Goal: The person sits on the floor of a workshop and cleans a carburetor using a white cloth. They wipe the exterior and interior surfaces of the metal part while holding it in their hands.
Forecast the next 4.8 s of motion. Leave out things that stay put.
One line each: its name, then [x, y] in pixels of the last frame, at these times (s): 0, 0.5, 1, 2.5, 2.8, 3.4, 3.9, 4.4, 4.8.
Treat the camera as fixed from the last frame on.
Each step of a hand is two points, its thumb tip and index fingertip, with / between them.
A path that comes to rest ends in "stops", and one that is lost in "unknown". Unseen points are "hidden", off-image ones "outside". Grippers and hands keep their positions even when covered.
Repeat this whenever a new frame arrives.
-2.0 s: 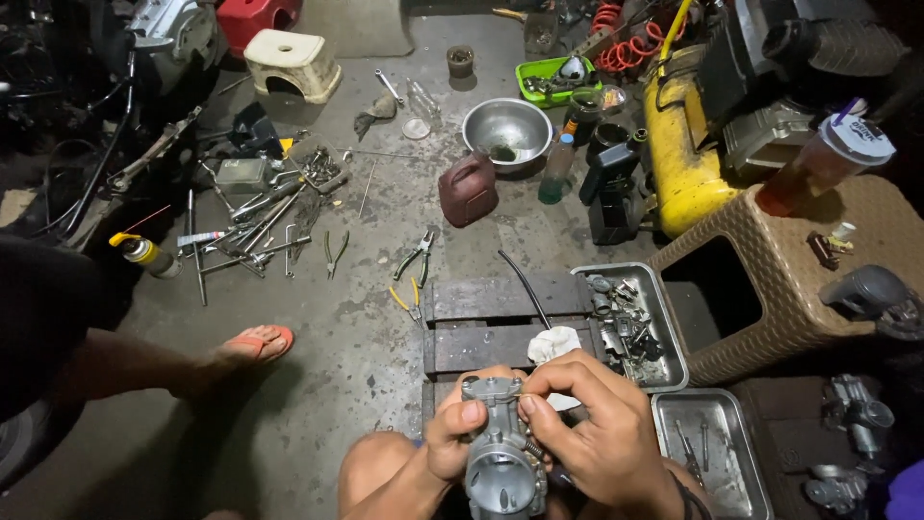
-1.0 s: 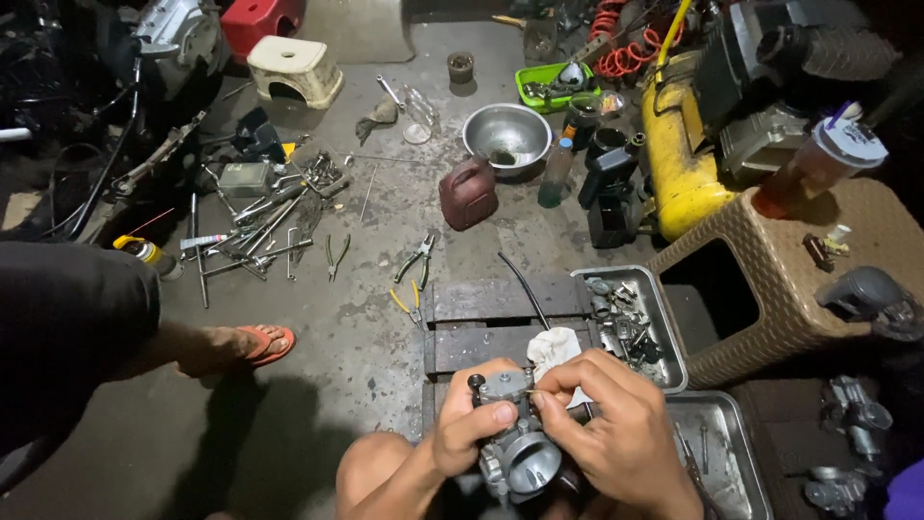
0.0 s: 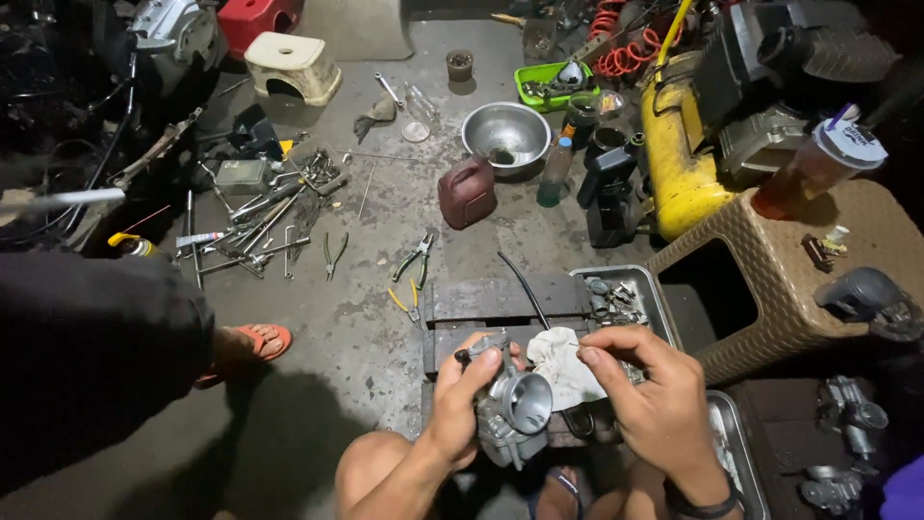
silver metal carburetor: [510, 403] [501, 396] [490, 366] [495, 356] [491, 359] [489, 357] [489, 357] [480, 353] [492, 360]
thin brass needle: [575, 347] [595, 336] [561, 341] [534, 362] [521, 363] [514, 364] [514, 364] [579, 371] [573, 356]
left hand: [499, 352]/[514, 352] [489, 346]/[505, 348] [451, 322]/[478, 318] [496, 353]/[483, 321] [492, 354]/[476, 326] [492, 356]/[473, 327] [495, 357]/[472, 322] [481, 350]/[469, 320] [489, 367]/[479, 318]
right hand: [591, 351]/[587, 345] [609, 337]/[595, 327] [569, 351]/[557, 324] [545, 366]/[538, 354] [532, 369]/[536, 362] [525, 381]/[524, 370] [528, 383]/[524, 371] [592, 353]/[574, 353] [587, 360]/[575, 343]

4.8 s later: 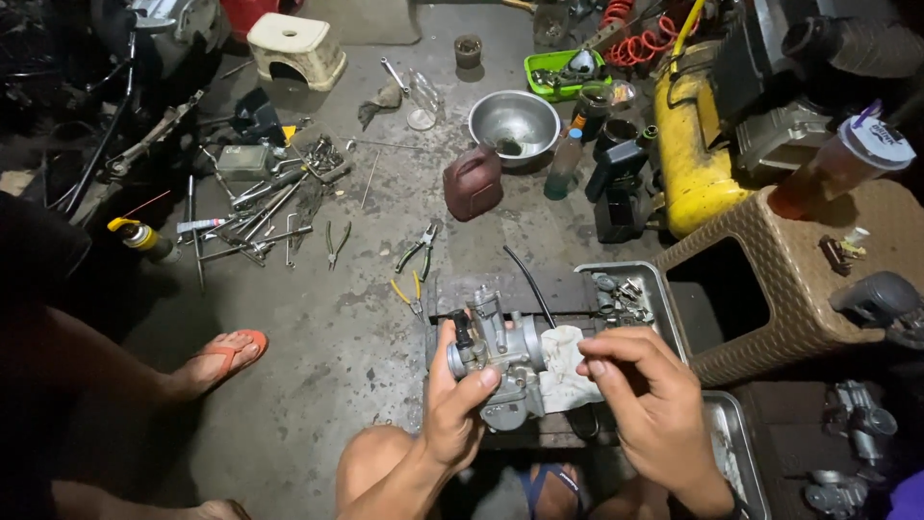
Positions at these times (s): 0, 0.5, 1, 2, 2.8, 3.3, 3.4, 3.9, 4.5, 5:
silver metal carburetor: [498, 361] [507, 359] [523, 354] [512, 352] [514, 358] [511, 354] [511, 354] [508, 355] [515, 361] [531, 363]
thin brass needle: [583, 360] [577, 364] [584, 365] [537, 379] [532, 386] [537, 381] [530, 380] [524, 379] [533, 388] [555, 376]
left hand: [496, 369]/[486, 316] [519, 385]/[492, 312] [540, 400]/[495, 311] [538, 396]/[495, 327] [538, 399]/[503, 332] [534, 396]/[498, 329] [534, 395]/[499, 329] [533, 398]/[497, 328] [541, 402]/[507, 332] [550, 396]/[521, 338]
right hand: [598, 364]/[586, 345] [597, 371]/[582, 362] [595, 372]/[592, 362] [545, 386]/[559, 380] [545, 396]/[556, 397] [549, 389]/[560, 388] [541, 391]/[551, 389] [541, 385]/[536, 378] [542, 389]/[546, 388] [566, 378]/[571, 379]

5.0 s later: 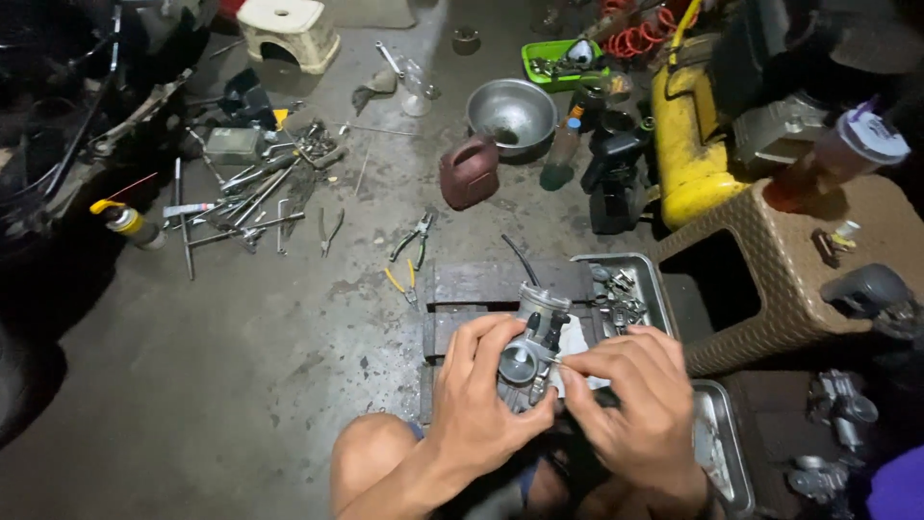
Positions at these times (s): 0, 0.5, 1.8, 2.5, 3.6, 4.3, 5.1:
right hand: [568, 365]/[572, 366] [557, 368]/[564, 377] [566, 358]/[575, 368] [557, 360]/[565, 372] [553, 360]/[558, 361] stops

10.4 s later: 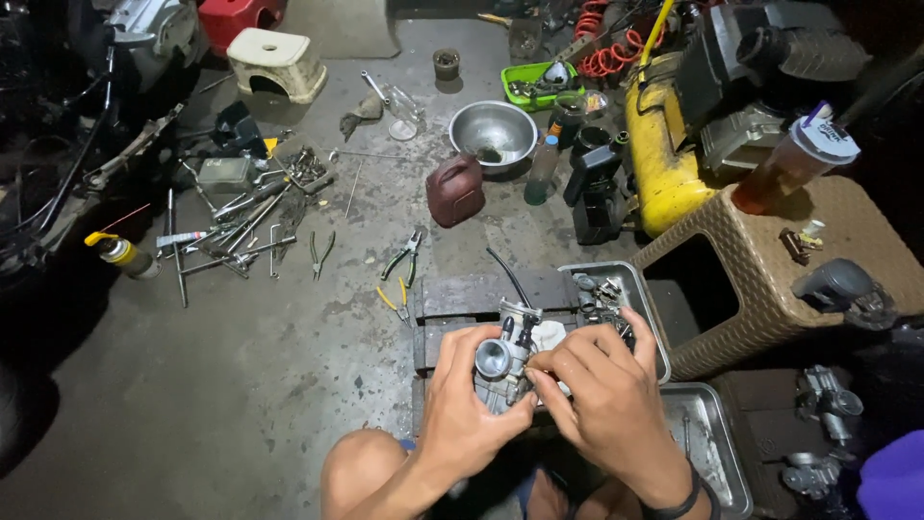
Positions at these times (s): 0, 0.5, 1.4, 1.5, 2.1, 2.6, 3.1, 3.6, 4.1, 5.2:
thin brass needle: [525, 368] [525, 368] [529, 364] [529, 367] [532, 361] [530, 364] [531, 368] [537, 368] [556, 361] [578, 357]
left hand: [528, 395]/[502, 335] [527, 396]/[501, 335] [529, 397]/[504, 337] [529, 397]/[504, 337] [527, 397]/[504, 336] [526, 396]/[501, 334] [526, 398]/[505, 338] [526, 396]/[500, 335] [520, 386]/[491, 329] [470, 392]/[494, 338]
right hand: [537, 367]/[540, 369] [534, 369]/[538, 369] [538, 367]/[544, 365] [538, 369]/[541, 369] [537, 367]/[544, 367] [539, 364]/[546, 366] [537, 369]/[545, 372] [546, 371]/[554, 371] [568, 359]/[568, 368] [595, 358]/[591, 355]

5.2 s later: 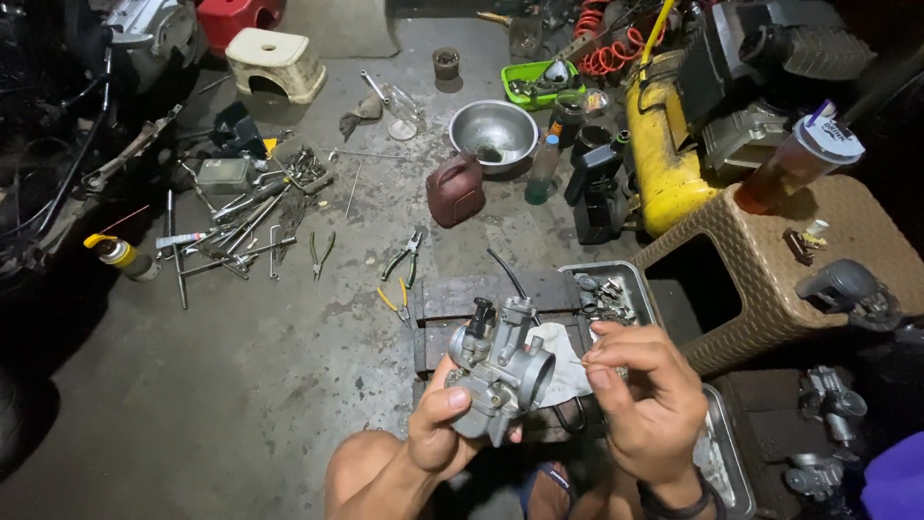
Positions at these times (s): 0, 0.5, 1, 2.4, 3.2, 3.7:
silver metal carburetor: [497, 371] [509, 380] [509, 375] [499, 365] [476, 358] [479, 369]
thin brass needle: [579, 363] [534, 369] [528, 378] [541, 320] [511, 303] [520, 319]
left hand: [470, 397]/[495, 341] [495, 411]/[502, 331] [510, 414]/[498, 332] [492, 372]/[484, 332] [444, 342]/[475, 339] [438, 344]/[472, 336]
right hand: [597, 364]/[592, 361] [542, 367]/[548, 371] [534, 377]/[539, 378] [555, 322]/[555, 325] [524, 301]/[521, 304] [532, 319]/[535, 322]

